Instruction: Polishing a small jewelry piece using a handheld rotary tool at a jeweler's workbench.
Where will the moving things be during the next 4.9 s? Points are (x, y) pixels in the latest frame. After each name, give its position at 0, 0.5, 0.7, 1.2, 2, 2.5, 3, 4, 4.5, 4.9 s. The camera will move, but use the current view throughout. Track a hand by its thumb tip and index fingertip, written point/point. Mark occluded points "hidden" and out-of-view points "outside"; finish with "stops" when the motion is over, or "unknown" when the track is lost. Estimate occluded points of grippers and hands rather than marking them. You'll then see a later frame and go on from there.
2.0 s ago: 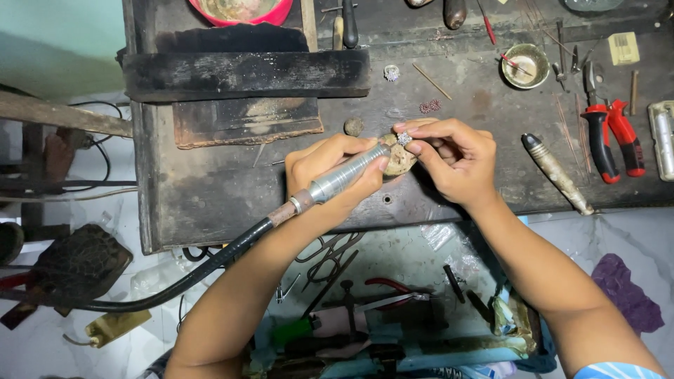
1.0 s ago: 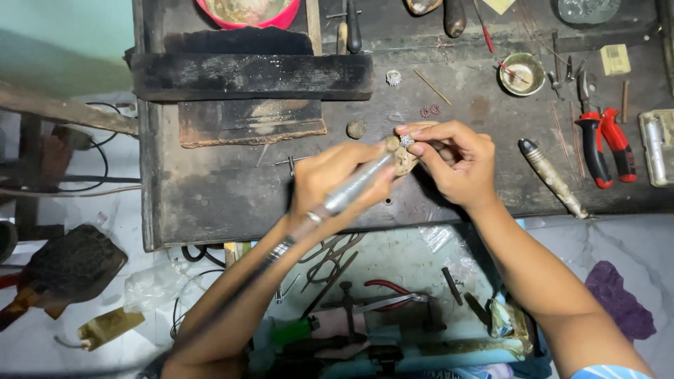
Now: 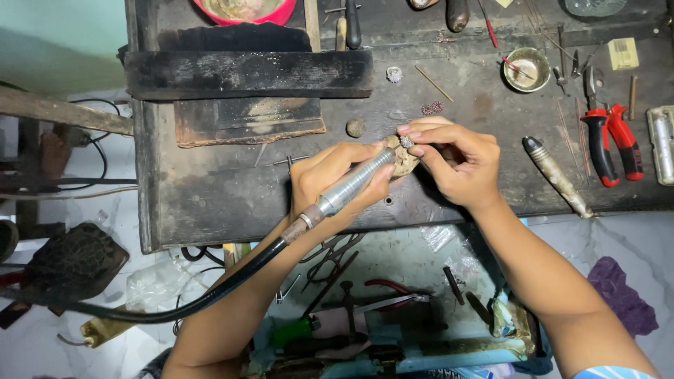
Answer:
silver rotary tool handpiece with black flexible shaft: (347, 189) (347, 189) (348, 189) (359, 198) (360, 188) (346, 189) (355, 196) (359, 196) (356, 188) (367, 173)
left hand: (386, 169)/(375, 157) (388, 167)/(377, 156) (389, 168)/(376, 157) (393, 171)/(384, 162) (397, 163)/(390, 153) (386, 168)/(376, 150) (393, 174)/(382, 159) (393, 170)/(383, 160) (393, 163)/(385, 152) (404, 152)/(392, 145)
right hand: (405, 144)/(410, 139) (406, 143)/(409, 138) (406, 143)/(409, 138) (407, 141)/(409, 139) (403, 141)/(408, 140) (415, 132)/(409, 128) (414, 129)/(407, 119) (408, 134)/(409, 123) (407, 136)/(419, 145) (401, 133)/(415, 146)

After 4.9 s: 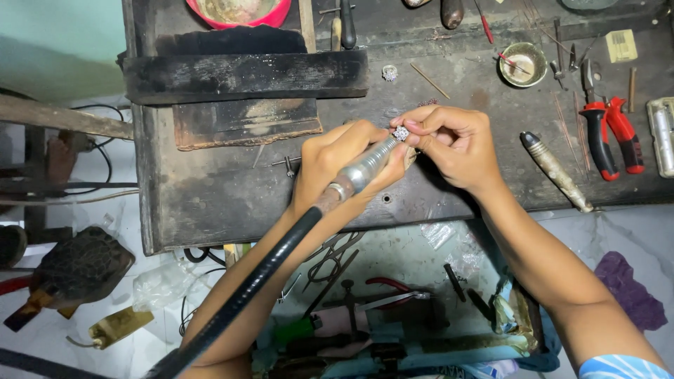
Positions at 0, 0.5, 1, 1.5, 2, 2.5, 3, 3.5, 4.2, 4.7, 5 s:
silver rotary tool handpiece with black flexible shaft: (362, 171) (339, 185) (337, 182) (336, 182) (352, 180) (355, 184) (327, 169) (328, 172) (365, 190) (337, 184) (341, 188)
left hand: (398, 149)/(386, 143) (385, 160)/(374, 148) (382, 158)/(368, 146) (382, 158)/(371, 145) (389, 148)/(379, 144) (387, 157)/(383, 153) (375, 150)/(364, 139) (378, 152)/(364, 137) (389, 153)/(385, 151) (380, 157)/(371, 146) (384, 161)/(375, 151)
right hand: (396, 131)/(411, 143) (398, 130)/(405, 133) (402, 137)/(400, 129) (399, 136)/(401, 129) (404, 135)/(406, 136) (405, 135)/(406, 135) (403, 134)/(402, 131) (402, 135)/(402, 132) (402, 135)/(402, 135) (402, 132)/(402, 127) (402, 133)/(402, 127)

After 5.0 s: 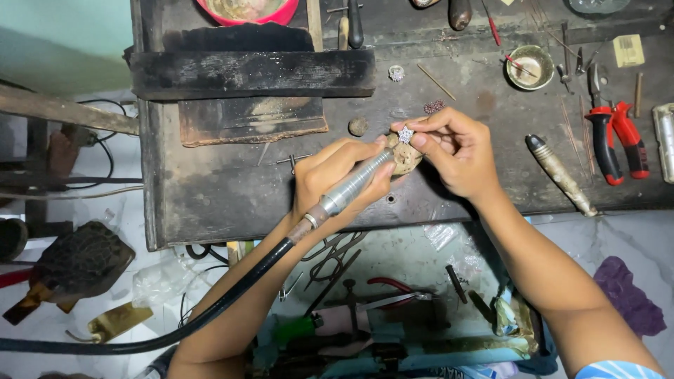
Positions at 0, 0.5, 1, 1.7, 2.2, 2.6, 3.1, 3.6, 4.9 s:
silver rotary tool handpiece with black flexible shaft: (348, 189) (348, 189) (348, 190) (350, 191) (351, 186) (357, 175) (394, 186) (393, 196) (350, 184)
left hand: (390, 163)/(381, 152) (389, 165)/(380, 153) (388, 164)/(379, 154) (390, 166)/(381, 154) (393, 163)/(384, 150) (404, 154)/(390, 145) (403, 156)/(399, 158) (406, 158)/(398, 164) (392, 155)/(380, 150)

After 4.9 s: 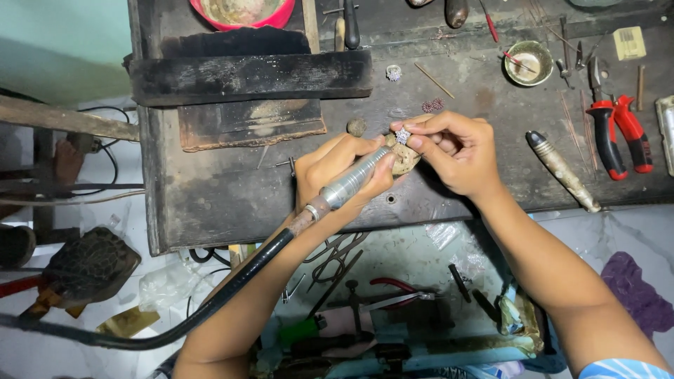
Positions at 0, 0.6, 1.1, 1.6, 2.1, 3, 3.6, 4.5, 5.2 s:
silver rotary tool handpiece with black flexible shaft: (348, 184) (354, 180) (366, 182) (337, 172) (339, 174) (334, 170) (341, 175) (378, 195) (329, 164)
left hand: (389, 155)/(377, 150) (395, 152)/(382, 150) (394, 151)/(387, 152) (387, 148)/(375, 142) (389, 149)/(375, 144) (383, 146)/(371, 143) (389, 149)/(374, 146) (396, 153)/(390, 154) (381, 140)/(370, 138)

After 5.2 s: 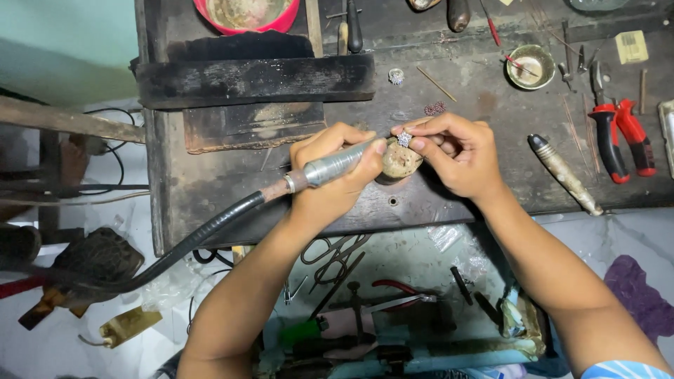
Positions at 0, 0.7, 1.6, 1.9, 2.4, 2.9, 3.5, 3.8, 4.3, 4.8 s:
silver rotary tool handpiece with black flexible shaft: (332, 166) (339, 170) (341, 151) (372, 188) (334, 168) (335, 170) (372, 187) (336, 145) (377, 190) (329, 176)
left hand: (383, 143)/(372, 141) (390, 146)/(376, 140) (394, 135)/(379, 142) (393, 153)/(388, 155) (384, 140)/(371, 143) (385, 142)/(372, 140) (393, 150)/(388, 148) (392, 132)/(378, 139) (396, 154)/(389, 156) (377, 147)/(366, 139)

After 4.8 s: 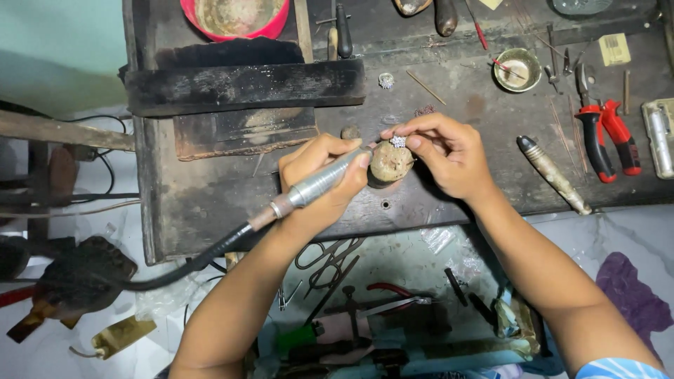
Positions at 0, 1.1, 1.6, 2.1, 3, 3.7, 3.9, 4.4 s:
silver rotary tool handpiece with black flexible shaft: (320, 182) (359, 210) (357, 208) (358, 208) (380, 208) (378, 206) (357, 212) (332, 195)
small silver jewelry piece: (398, 141) (389, 137) stops
left hand: (367, 153)/(356, 144) (391, 175)/(379, 168) (388, 173)/(375, 165) (387, 173)/(375, 166) (395, 170)/(387, 160) (391, 171)/(385, 160) (386, 170)/(373, 162) (374, 160)/(362, 156)

